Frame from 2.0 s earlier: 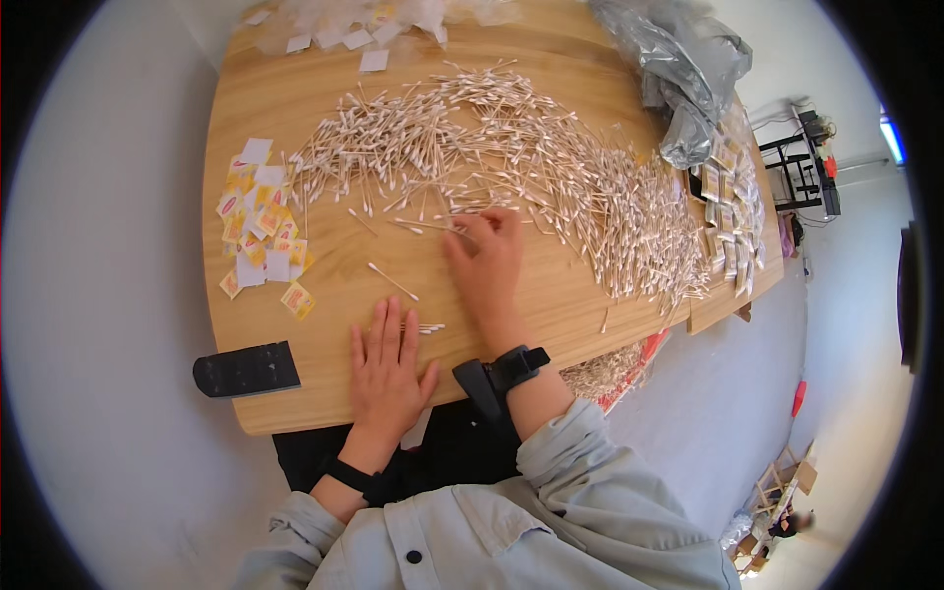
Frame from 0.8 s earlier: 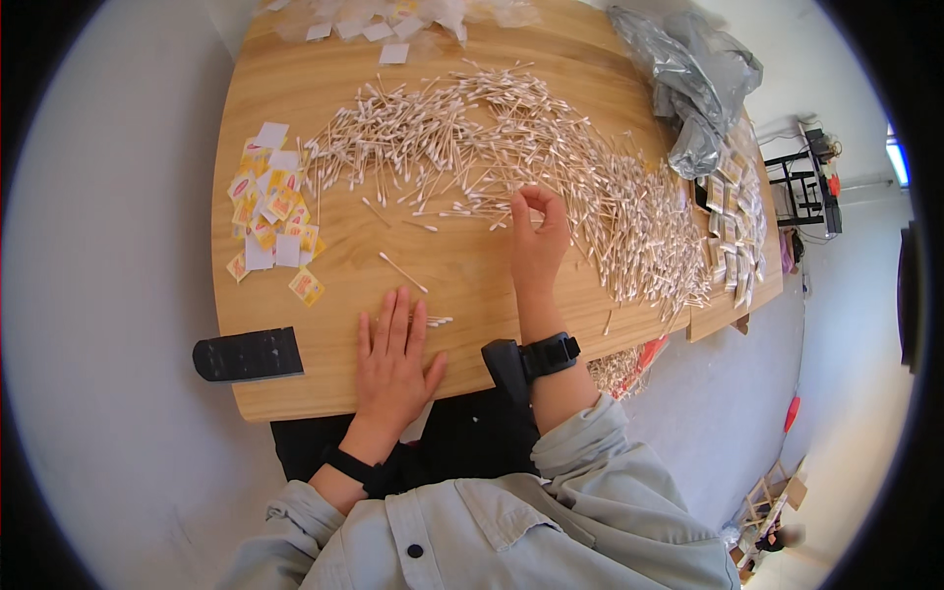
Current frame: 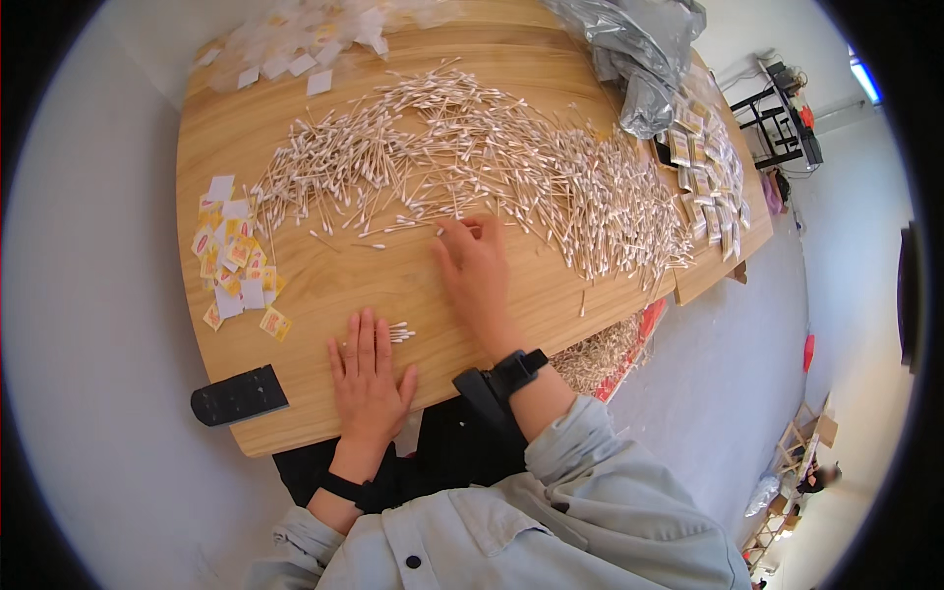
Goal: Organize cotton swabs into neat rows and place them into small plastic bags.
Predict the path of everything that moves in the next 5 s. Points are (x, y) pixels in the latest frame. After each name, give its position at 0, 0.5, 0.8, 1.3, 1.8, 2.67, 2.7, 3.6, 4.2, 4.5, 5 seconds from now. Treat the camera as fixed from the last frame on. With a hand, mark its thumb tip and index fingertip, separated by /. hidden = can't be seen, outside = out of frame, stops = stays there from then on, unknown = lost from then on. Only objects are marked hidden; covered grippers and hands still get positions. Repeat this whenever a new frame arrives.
pair of cotton swabs: hidden hidden hidden hidden hidden hidden hidden (494, 215) (409, 264) (416, 264) (406, 271)
right hand: (442, 241)/(444, 228) (501, 221)/(509, 203) (445, 248)/(445, 230) (472, 219)/(475, 195) (488, 205)/(493, 194) (490, 204)/(480, 187) (498, 196)/(488, 179) (483, 194)/(478, 194) (423, 269)/(423, 259) (434, 258)/(435, 250) (425, 280)/(428, 271)

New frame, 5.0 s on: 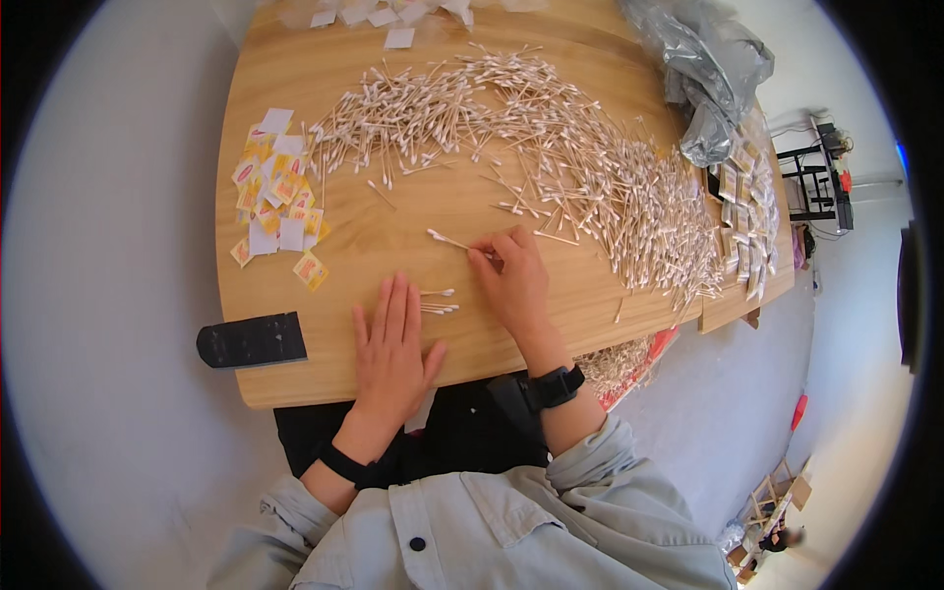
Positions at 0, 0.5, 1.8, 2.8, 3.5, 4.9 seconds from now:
row of aligned cotton swabs: (432, 304) (426, 319) (419, 308) (419, 313) stops
pair of cotton swabs: (454, 243) (421, 268) hidden hidden hidden hidden
right hand: (472, 256)/(477, 247) (445, 273)/(447, 264) (466, 284)/(454, 252) (431, 209)/(436, 201) (375, 165)/(369, 144) (341, 134)/(365, 118)

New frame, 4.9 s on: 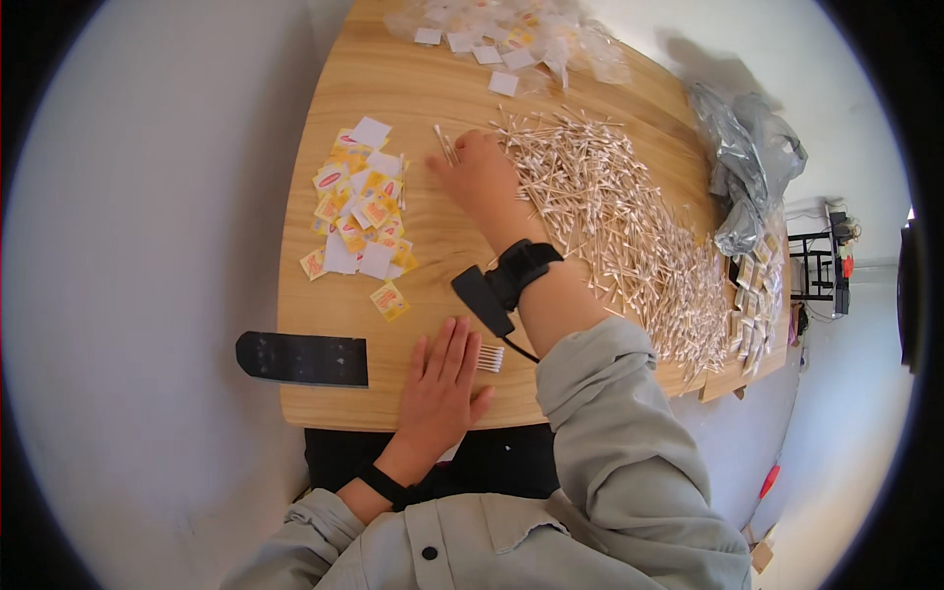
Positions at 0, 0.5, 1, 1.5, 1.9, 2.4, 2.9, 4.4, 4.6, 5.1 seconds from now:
yellow label with red logo: hidden (423, 176) (415, 203) stops
wooden cotton swab: hidden hidden hidden hidden (509, 263) (544, 262) (530, 290) hidden hidden hidden
wooden cotton swab: hidden hidden hidden hidden hidden hidden hidden (573, 266) (576, 274) (509, 343)
right hand: (434, 161)/(459, 151) (447, 169)/(469, 150) (436, 184)/(475, 152) (508, 224)/(510, 214) (527, 281)/(532, 265) (608, 287)/(615, 275) (536, 300)/(542, 288) (582, 283)/(592, 279) (583, 293)/(592, 292) (543, 325)/(532, 313)

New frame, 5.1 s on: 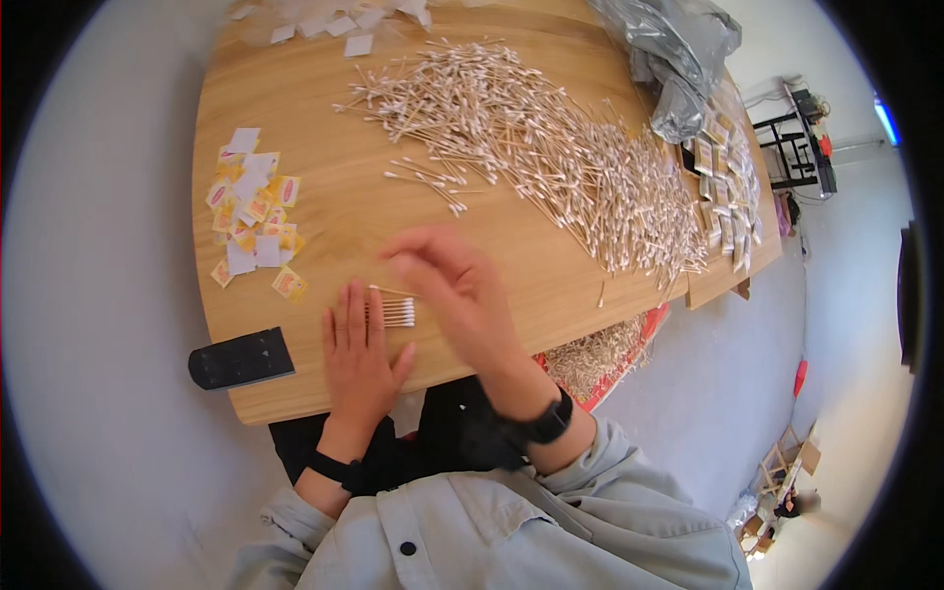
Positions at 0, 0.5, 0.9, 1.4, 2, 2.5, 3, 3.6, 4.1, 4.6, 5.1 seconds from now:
right hand: (396, 263)/(383, 254) outside outside outside unknown

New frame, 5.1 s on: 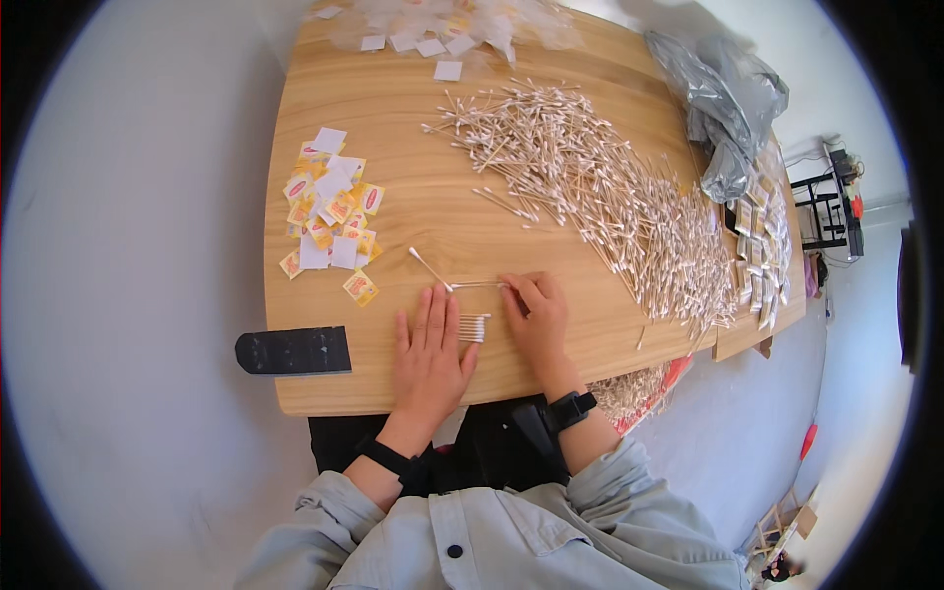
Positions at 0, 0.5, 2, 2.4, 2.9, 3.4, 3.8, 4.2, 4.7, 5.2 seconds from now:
wooden cotton swab: (429, 268) (429, 268) (478, 277) (466, 308) hidden hidden hidden hidden hidden hidden
wooden cotton swab: (478, 285) (481, 285) (467, 304) hidden hidden hidden hidden hidden hidden hidden
wooden cotton swab: hidden hidden hidden hidden hidden hidden hidden hidden (494, 226) (467, 286)
right hand: (506, 289)/(507, 281) (551, 281)/(557, 267) (494, 294)/(500, 281) (485, 299)/(487, 288) (544, 259)/(554, 244) (497, 244)/(501, 231) (527, 276)/(531, 253) (552, 258)/(566, 237) (511, 245)/(520, 237) (530, 226)/(539, 204)

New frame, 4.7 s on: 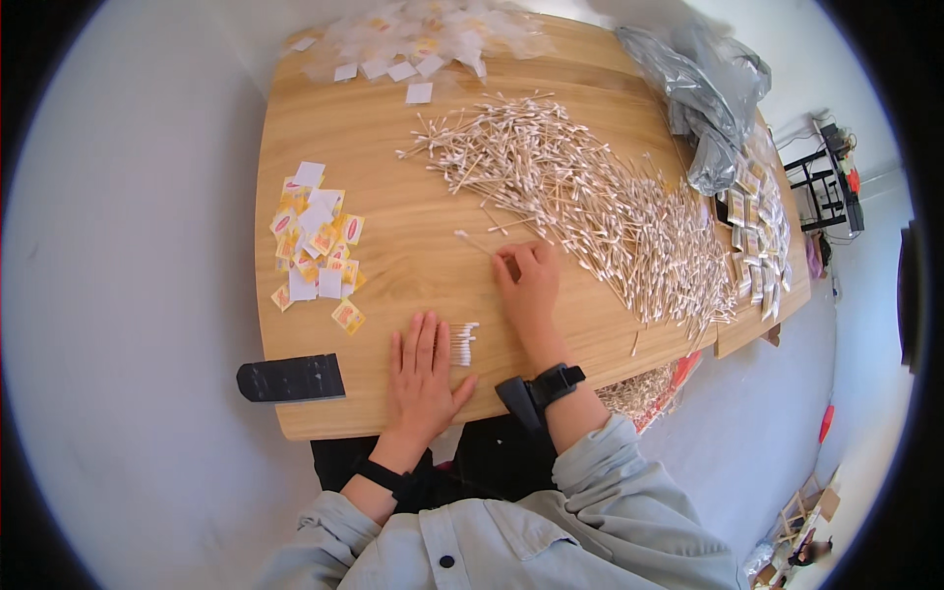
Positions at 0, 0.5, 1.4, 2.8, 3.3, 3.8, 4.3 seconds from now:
wooden cotton swab: (478, 245) (454, 306) (458, 316) hidden hidden hidden hidden
wooden cotton swab: hidden hidden (506, 271) (454, 298) (451, 310) hidden hidden
left hand: (469, 378)/(443, 322) (473, 376)/(442, 320) (475, 376)/(444, 321) (477, 377)/(445, 321) (474, 380)/(430, 313) (460, 397)/(430, 315) (465, 391)/(424, 321)
right hand: (496, 262)/(504, 253) (513, 242)/(521, 218) (508, 270)/(513, 260) (476, 319)/(482, 310) (481, 302)/(470, 299) (500, 309)/(493, 294) (472, 320)/(469, 294)

